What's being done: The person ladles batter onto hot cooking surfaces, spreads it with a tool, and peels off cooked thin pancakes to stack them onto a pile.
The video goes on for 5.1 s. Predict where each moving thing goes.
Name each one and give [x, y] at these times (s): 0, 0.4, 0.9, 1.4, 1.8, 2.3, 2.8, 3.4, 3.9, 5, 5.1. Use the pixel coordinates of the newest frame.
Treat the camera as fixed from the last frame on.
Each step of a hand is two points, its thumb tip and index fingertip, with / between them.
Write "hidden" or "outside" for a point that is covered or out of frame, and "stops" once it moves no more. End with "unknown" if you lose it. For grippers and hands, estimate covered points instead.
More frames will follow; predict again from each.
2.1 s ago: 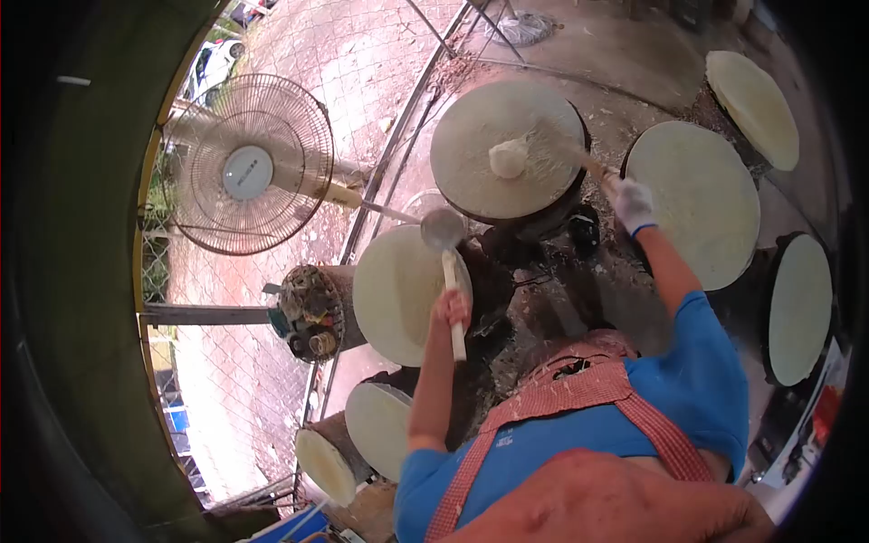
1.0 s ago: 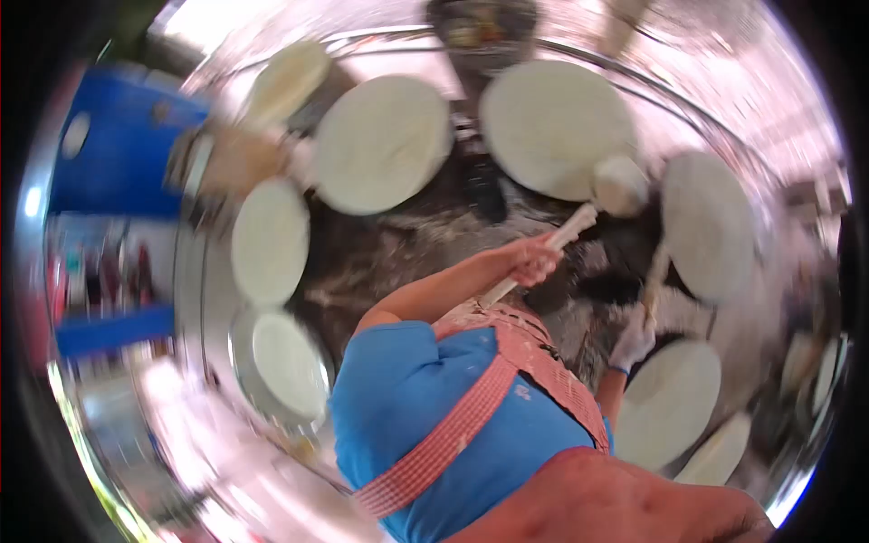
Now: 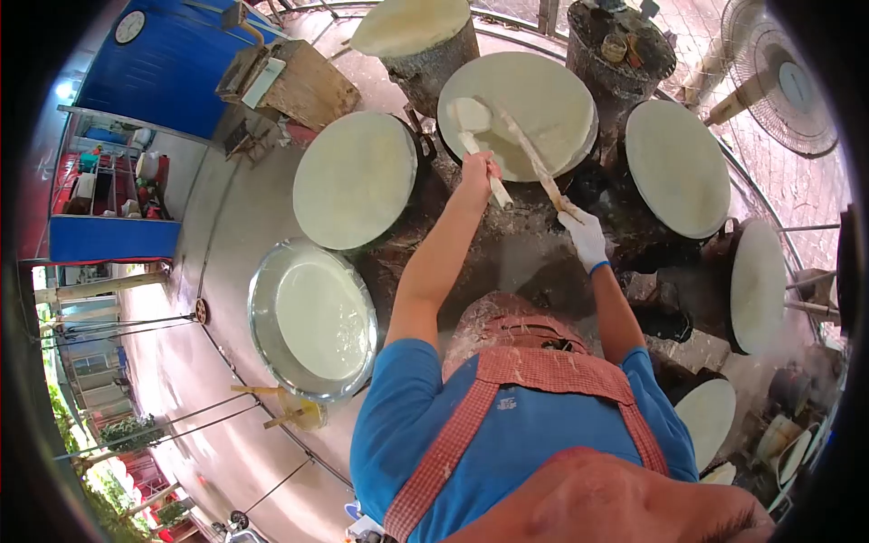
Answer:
metal ladle with pale handle: [474, 149] [453, 160] [417, 177] [433, 226] [564, 335] [621, 422] [618, 400] [643, 334] [663, 339] [678, 382] [673, 375]
long wooden batter spreader: [534, 160] [513, 172] [492, 194] [509, 193] [659, 416] [598, 500] [674, 510] [734, 486] [755, 511] [723, 478] [729, 466]
thin round pancake: [703, 421] [703, 421] [703, 421] [703, 421] [703, 421] [703, 421] [703, 421] [696, 437] [732, 458] [710, 498] [710, 498]
left hand: [489, 153]/[480, 155] [463, 163]/[458, 168] [420, 190]/[412, 207] [416, 252]/[425, 253] [540, 333]/[530, 345] [609, 412]/[609, 428] [609, 392]/[607, 402] [631, 333]/[636, 339] [651, 337]/[657, 346] [669, 382]/[672, 389] [665, 381]/[667, 384]
right hand: [561, 220]/[564, 204] [540, 214]/[545, 208] [520, 233]/[516, 227] [543, 255]/[548, 243] [609, 452]/[609, 449] [550, 516]/[551, 520] [646, 502]/[638, 503] [696, 490]/[691, 493] [736, 509]/[732, 507] [709, 485]/[706, 490] [719, 472]/[719, 477]

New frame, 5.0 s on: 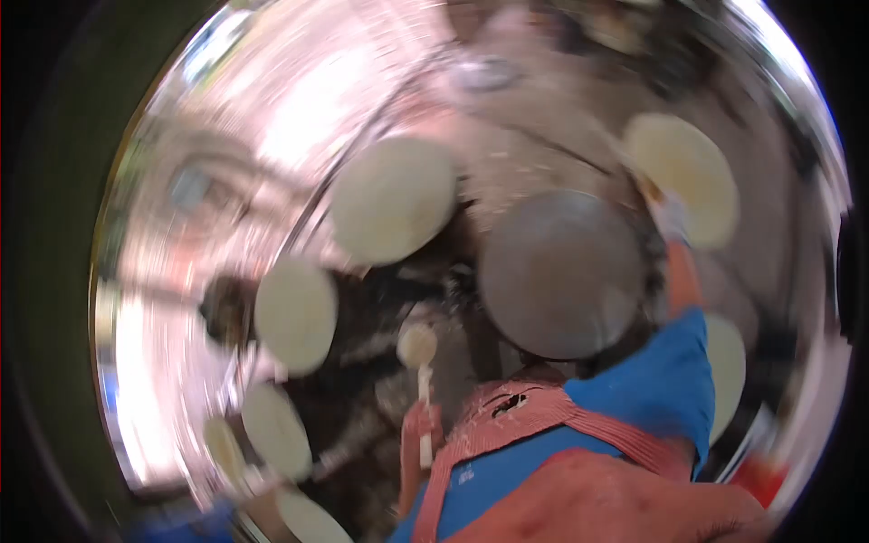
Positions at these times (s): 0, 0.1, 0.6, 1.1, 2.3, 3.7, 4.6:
metal ladle with pale handle: [424, 381] [409, 397] [364, 510] [370, 528] [372, 536] outside outside
long wooden batter spreader: [635, 170] [606, 182] [307, 404] [313, 425] [192, 420] [315, 483] outside
thin round pancake: [276, 430] [276, 430] [276, 430] [276, 430] [229, 410] [271, 423] [271, 423]
left hand: [418, 399]/[430, 390] [411, 409]/[420, 401] [374, 513]/[382, 518] [383, 532]/[374, 525] [382, 539]/[372, 533] outside outside
right hand: [645, 198]/[655, 195] [613, 206]/[626, 192] [348, 403]/[350, 388] [338, 410]/[336, 394] [200, 410]/[197, 402] [326, 462]/[321, 454] outside

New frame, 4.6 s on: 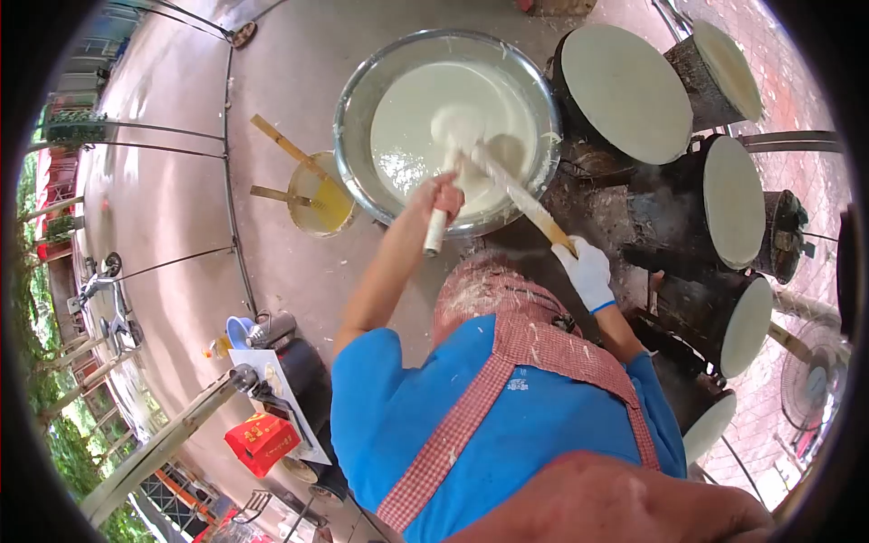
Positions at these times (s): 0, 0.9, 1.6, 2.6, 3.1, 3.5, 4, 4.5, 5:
metal ladle with pale handle: [449, 170] [630, 115] [631, 498] [650, 454] [657, 455] [666, 433] [659, 413] [663, 401] [659, 391]
long wooden batter spreader: [520, 198] [653, 248] [556, 526] [579, 517] [609, 502] [602, 504] [590, 518] [616, 501] [614, 478]
left hand: [453, 175]/[446, 185] [583, 154]/[592, 155] [626, 492]/[628, 492] [648, 441]/[654, 446] [655, 438]/[663, 444] [657, 429]/[665, 425] [647, 416]/[655, 408] [651, 405]/[657, 397] [650, 392]/[652, 387]
right hand: [556, 245]/[568, 239] [630, 333]/[628, 326] [522, 520]/[516, 520] [574, 505]/[571, 502] [591, 500]/[591, 497] [581, 508]/[582, 503] [573, 516]/[573, 511] [586, 513]/[587, 507] [567, 503]/[571, 502]

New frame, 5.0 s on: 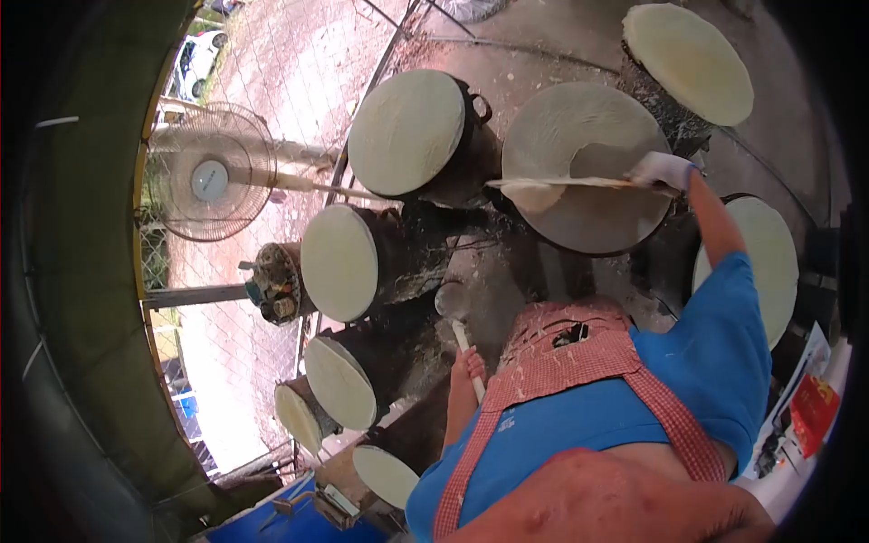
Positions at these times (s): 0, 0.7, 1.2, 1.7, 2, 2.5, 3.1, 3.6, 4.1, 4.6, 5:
metal ladle with pale handle: [460, 335] [445, 339] [437, 360] [444, 367] [458, 354] [481, 350] [465, 346] [452, 340] [494, 250] [499, 298] [526, 343]
long wooden batter spreader: [563, 182] [683, 272] [616, 271] [591, 255] [640, 230] [609, 253] [615, 216] [663, 191] [648, 233] [579, 280] [588, 307]
left hand: [471, 348]/[467, 351] [447, 353]/[442, 364] [434, 378]/[432, 388] [439, 389]/[450, 376] [456, 377]/[449, 387] [481, 360]/[473, 371] [461, 360]/[452, 372] [451, 350]/[441, 363] [501, 261]/[491, 274] [502, 309]/[502, 318] [514, 353]/[532, 350]
right hand: [651, 190]/[646, 187] [712, 328]/[709, 322] [607, 332]/[613, 323] [598, 302]/[607, 290] [633, 285]/[639, 276] [635, 294]/[640, 284] [637, 261]/[637, 254] [659, 238]/[664, 233] [658, 284]/[666, 278] [606, 342]/[614, 330] [608, 373]/[624, 364]

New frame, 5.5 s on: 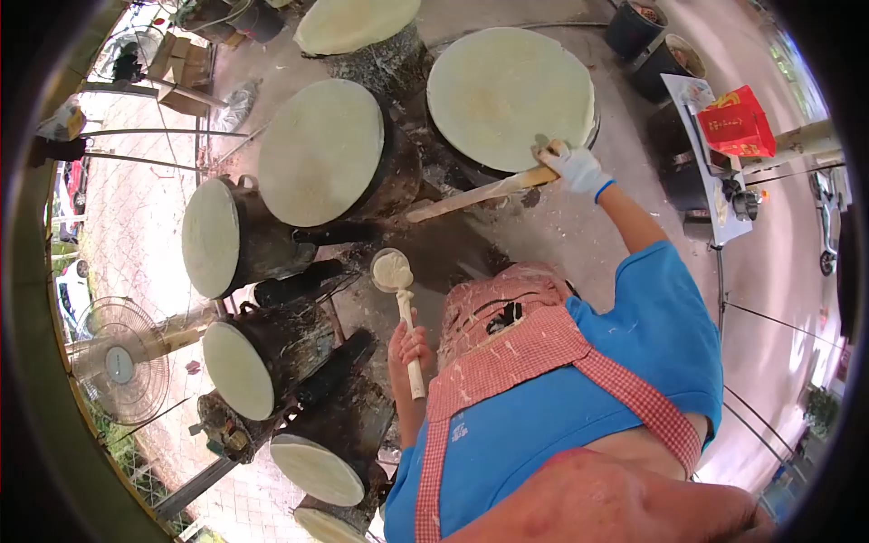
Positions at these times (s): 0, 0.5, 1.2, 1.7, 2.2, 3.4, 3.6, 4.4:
metal ladle with pale handle: [405, 308] [398, 312] [384, 319] [354, 329] [324, 329] [317, 354] [367, 415] [467, 461]
long wooden batter spreader: [479, 194] [473, 203] [468, 205] outside outside [286, 55] [240, 295] [348, 514]
thin round pancake: [511, 99] [511, 99] [506, 97] [518, 6] outside [314, 40] hidden hidden
left hand: [399, 324]/[414, 310] [396, 327]/[408, 314] [386, 333]/[396, 319] [357, 341]/[362, 331] [330, 338]/[332, 328] [321, 357]/[320, 348] [369, 411]/[372, 408] [473, 455]/[467, 459]
right hand: [555, 175]/[543, 157] [546, 175]/[542, 158] [547, 165]/[545, 155] outside outside [318, 75]/[321, 65] [271, 263]/[265, 254] [313, 486]/[307, 484]

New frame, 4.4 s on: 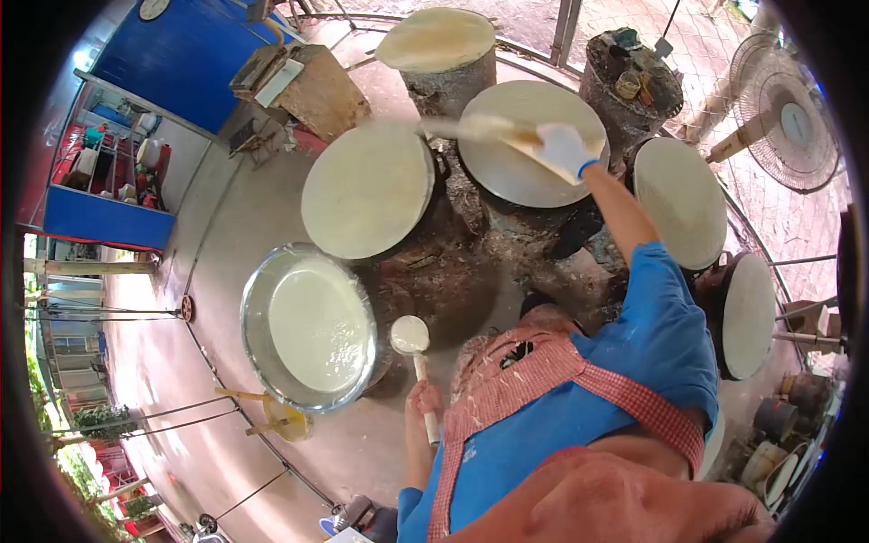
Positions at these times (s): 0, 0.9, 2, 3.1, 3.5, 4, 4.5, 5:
metal ladle with pale handle: [421, 369] [429, 311] [436, 317] [316, 375] [145, 421] [227, 373] [468, 265] [531, 123]
long wooden batter spreader: [462, 130] outside [477, 6] [351, 337] [189, 300] [312, 322] [551, 291] [599, 157]
thin round pancake: [532, 143] [585, 39] [432, 46] stops
left hand: [422, 381]/[425, 377] [433, 326]/[437, 312] [440, 333]/[443, 317] [320, 372]/[321, 381] [151, 426]/[151, 420] [241, 391]/[240, 384] [452, 271]/[467, 272] [534, 137]/[527, 116]
right hand: [538, 143]/[543, 134] outside [484, 51]/[493, 56] [382, 330]/[390, 312] [247, 300]/[241, 277] [373, 334]/[380, 320] [602, 340]/[604, 332] [623, 210]/[627, 199]

